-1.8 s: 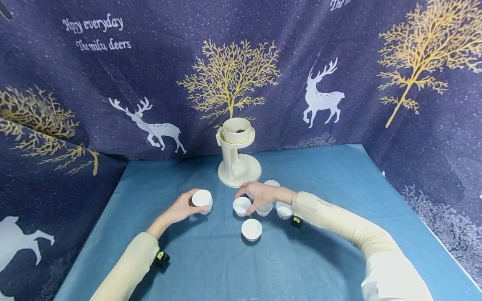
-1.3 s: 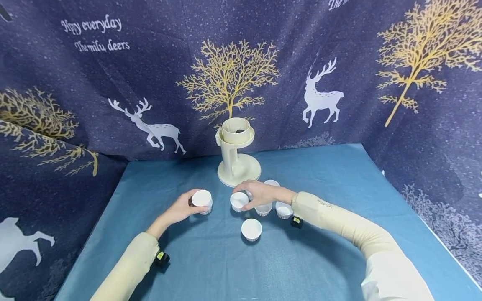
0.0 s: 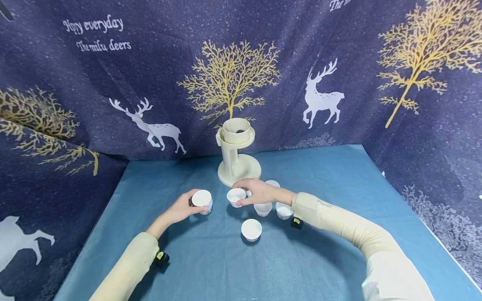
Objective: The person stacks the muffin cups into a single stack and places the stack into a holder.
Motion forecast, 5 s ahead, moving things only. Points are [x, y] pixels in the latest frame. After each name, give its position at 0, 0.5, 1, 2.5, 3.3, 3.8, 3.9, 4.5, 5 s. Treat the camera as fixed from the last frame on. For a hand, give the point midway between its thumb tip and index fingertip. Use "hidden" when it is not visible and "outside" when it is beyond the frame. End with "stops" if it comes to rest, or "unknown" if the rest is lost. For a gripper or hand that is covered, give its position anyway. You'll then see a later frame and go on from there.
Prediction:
white paper muffin cup: [236, 197] [234, 197] [232, 197] [226, 196] [219, 198] [215, 196] [214, 196] [208, 194] [201, 195]
right hand: [233, 198] [230, 199] [228, 199] [222, 198] [214, 200] [210, 199] [209, 198] [203, 195] [196, 195]

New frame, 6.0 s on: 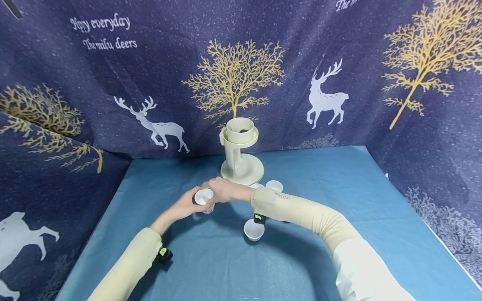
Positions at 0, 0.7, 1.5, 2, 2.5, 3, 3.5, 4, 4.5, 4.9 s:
right hand: [201, 201] [203, 200] [209, 196] [218, 199] [220, 202] [226, 203] [231, 207] [242, 221] [249, 231] [252, 233]

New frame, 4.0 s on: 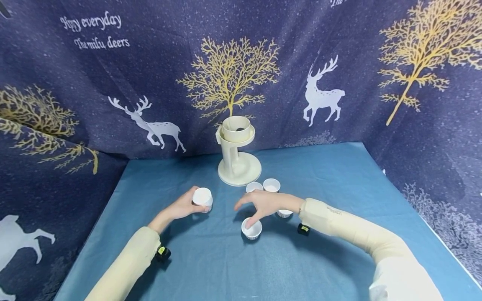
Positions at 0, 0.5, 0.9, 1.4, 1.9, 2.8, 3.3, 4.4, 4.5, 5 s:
white paper muffin cup: [252, 228] [252, 228] [252, 228] [251, 228] [250, 227] [241, 218] [239, 215] [231, 205] [230, 204] [226, 200]
right hand: [239, 220] [246, 230] [249, 232] [249, 232] [248, 231] [237, 221] [234, 217] [227, 208] [226, 208] [222, 202]

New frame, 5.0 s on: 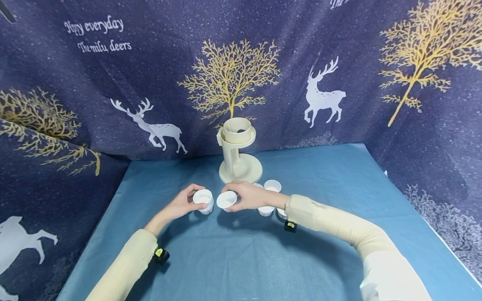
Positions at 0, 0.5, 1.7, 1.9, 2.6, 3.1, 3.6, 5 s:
white paper muffin cup: [227, 201] [224, 197] [214, 192] [212, 193] [202, 194] [199, 195] [202, 198] [203, 198]
right hand: [223, 203] [219, 198] [209, 194] [207, 194] [197, 195] [194, 196] [197, 199] [214, 189]

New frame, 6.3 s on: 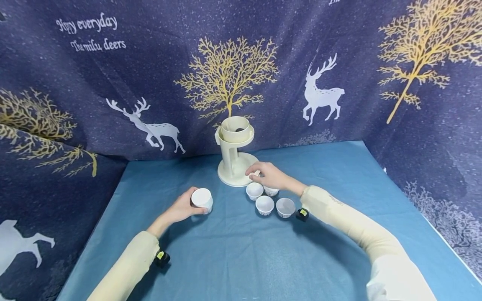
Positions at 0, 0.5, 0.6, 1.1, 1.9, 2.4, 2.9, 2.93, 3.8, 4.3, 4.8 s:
right hand: [246, 176] [249, 174] [250, 174] [251, 179] [253, 188] [254, 192] [252, 193] [252, 193] [253, 195] [251, 193] [249, 192]

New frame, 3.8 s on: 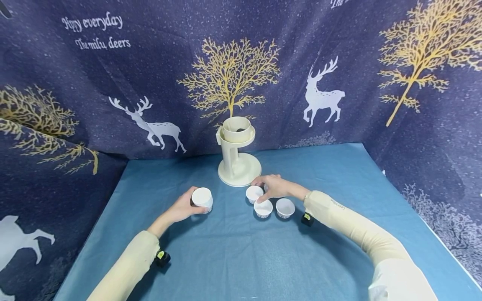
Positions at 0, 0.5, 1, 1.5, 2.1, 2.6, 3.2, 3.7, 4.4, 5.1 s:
white paper muffin cup: [255, 194] [254, 194] [252, 193] [250, 189] [249, 189] [249, 192] [246, 192] [245, 192] [244, 193] [241, 194]
right hand: [253, 195] [252, 193] [250, 192] [248, 190] [246, 189] [246, 193] [243, 193] [242, 193] [242, 194] [238, 195]

